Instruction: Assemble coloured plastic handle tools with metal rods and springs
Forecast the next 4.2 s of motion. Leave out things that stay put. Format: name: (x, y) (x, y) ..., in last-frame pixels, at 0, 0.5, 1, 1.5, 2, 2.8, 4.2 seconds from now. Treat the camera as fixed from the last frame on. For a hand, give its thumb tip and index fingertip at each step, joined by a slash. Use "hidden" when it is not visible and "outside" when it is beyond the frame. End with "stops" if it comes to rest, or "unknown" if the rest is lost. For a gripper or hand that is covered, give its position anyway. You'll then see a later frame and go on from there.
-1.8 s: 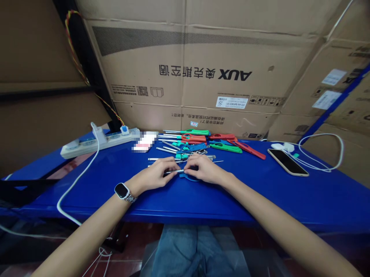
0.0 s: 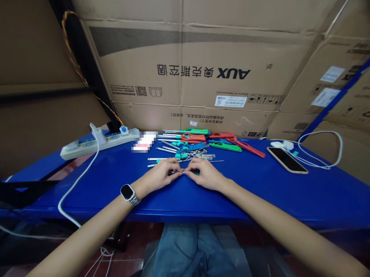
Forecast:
right hand: (186, 173)/(185, 176) (185, 173)/(183, 174) (186, 173)/(185, 177) (192, 171)/(187, 170) (190, 176)/(187, 173) (194, 176)/(191, 172) (203, 171)/(197, 170)

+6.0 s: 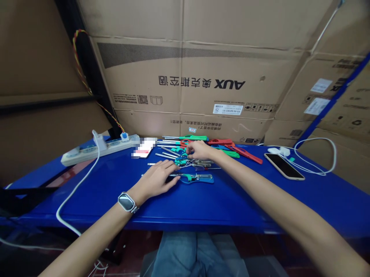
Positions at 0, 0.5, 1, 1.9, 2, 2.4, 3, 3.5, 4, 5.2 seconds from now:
blue plastic handle cover: (188, 152) (188, 153) (193, 154) (191, 176) (190, 176) (190, 176) (190, 175) (191, 176) (191, 176) (194, 179)
left hand: (179, 177)/(179, 173) (181, 157)/(179, 157) (182, 158)/(184, 157) (171, 170)/(180, 173) (171, 170)/(180, 174) (173, 172)/(180, 174) (190, 186)/(186, 174) (190, 184)/(186, 175) (191, 184)/(186, 175) (188, 183)/(186, 180)
right hand: (189, 157)/(187, 155) (194, 155)/(190, 152) (200, 158)/(195, 153) (195, 181)/(193, 174) (195, 182)/(193, 175) (194, 182)/(193, 175) (193, 181)/(191, 174) (194, 181)/(191, 175) (194, 181)/(191, 174) (203, 185)/(198, 180)

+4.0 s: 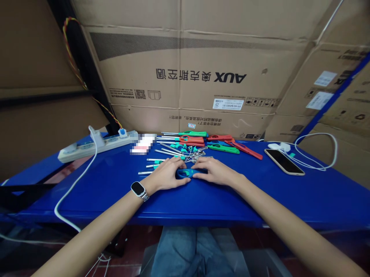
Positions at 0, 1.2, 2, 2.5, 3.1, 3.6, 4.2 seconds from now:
blue lighter body with metal rod: (184, 174) (187, 176) (186, 176) (188, 176) (177, 177) stops
blue plastic handle cover: (190, 172) (194, 175) (191, 175) (193, 175) (184, 176) stops
small screwdriver with purple and red handle: hidden hidden hidden (201, 163) (196, 145) (192, 153) (198, 149)
left hand: (190, 180)/(185, 171) (187, 178)/(185, 176) (187, 180)/(185, 175) (193, 177)/(191, 172) (179, 160)/(179, 162) (177, 159)/(176, 163) (184, 166)/(182, 162)
right hand: (194, 176)/(190, 170) (202, 180)/(197, 176) (201, 180)/(191, 172) (202, 166)/(202, 165) (192, 141)/(196, 139) (190, 154)/(192, 150) (196, 146)/(202, 144)

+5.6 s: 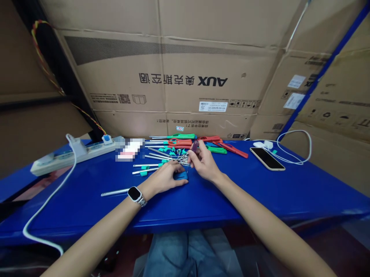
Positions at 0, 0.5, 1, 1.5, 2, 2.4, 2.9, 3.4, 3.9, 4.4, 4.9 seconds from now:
blue lighter body with metal rod: (171, 179) (169, 178) (169, 178) (168, 178) (168, 178) (167, 179) (162, 182) (162, 182) (162, 182) (166, 181) (166, 180)
blue plastic handle cover: (178, 177) (176, 176) (176, 175) (176, 176) (176, 176) (174, 175) (170, 179) (170, 179) (170, 179) (173, 177) (173, 177)
small screwdriver with purple and red handle: (193, 154) (189, 156) (187, 156) (186, 156) (186, 157) (186, 156) (183, 155) stops
left hand: (188, 182)/(186, 174) (188, 180)/(184, 175) (187, 180)/(184, 175) (187, 181)/(185, 175) (187, 180)/(185, 174) (186, 174)/(184, 170) (195, 145)/(190, 149) (192, 146)/(189, 146) (180, 152)/(182, 150) (185, 178)/(183, 174) (184, 178)/(182, 174)
right hand: (188, 152)/(192, 153) (185, 154)/(188, 154) (183, 156)/(185, 156) (180, 156)/(184, 157) (179, 157)/(184, 157) (179, 157)/(183, 157) (179, 157)/(180, 156) (177, 154)/(184, 154) (180, 153)/(188, 153) (185, 145)/(179, 145) (183, 140)/(184, 145)

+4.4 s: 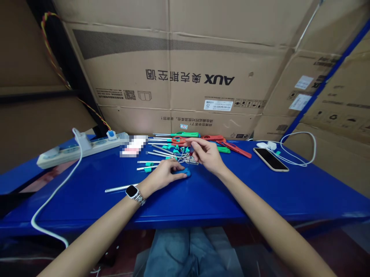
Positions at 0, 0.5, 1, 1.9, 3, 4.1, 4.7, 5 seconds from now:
right hand: (191, 142)/(185, 142) (189, 137)/(189, 143) (188, 138)/(193, 141) (187, 142)/(193, 146) (187, 144)/(195, 145) (189, 142)/(187, 146) (188, 142)/(186, 145) (184, 143)/(191, 148)

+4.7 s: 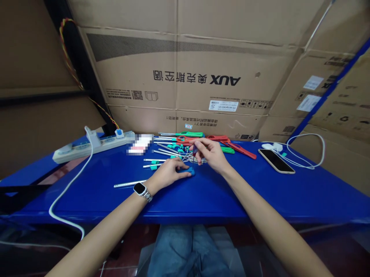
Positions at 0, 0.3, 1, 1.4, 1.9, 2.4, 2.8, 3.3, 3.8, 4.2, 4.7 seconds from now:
blue lighter body with metal rod: (175, 175) (175, 175) (173, 175) (167, 177) (169, 178) (177, 148) (191, 151) (184, 144) (188, 156) (186, 156) (180, 156)
blue plastic handle cover: (182, 172) (182, 173) (180, 173) (173, 176) (177, 177) (182, 153) (192, 162) (180, 148) (185, 159) (183, 159) hidden
small screwdriver with purple and red handle: (195, 152) (195, 154) (204, 156) (195, 164) hidden hidden hidden (199, 167) stops
left hand: (193, 174)/(191, 170) (192, 174)/(191, 170) (186, 182)/(183, 166) (165, 182)/(165, 167) (162, 181)/(165, 176) (179, 152)/(182, 145) (194, 135)/(195, 146) (189, 149)/(183, 153) (189, 161)/(186, 162) (188, 160)/(186, 161) (184, 158)/(182, 163)
right hand: (194, 142)/(191, 144) (190, 142)/(196, 147) (195, 149)/(195, 151) (193, 168)/(195, 166) (170, 160)/(171, 158) (187, 148)/(188, 151) (193, 145)/(193, 148) (206, 137)/(207, 142) (201, 141)/(205, 146) (203, 140)/(202, 144) (208, 139)/(210, 142)

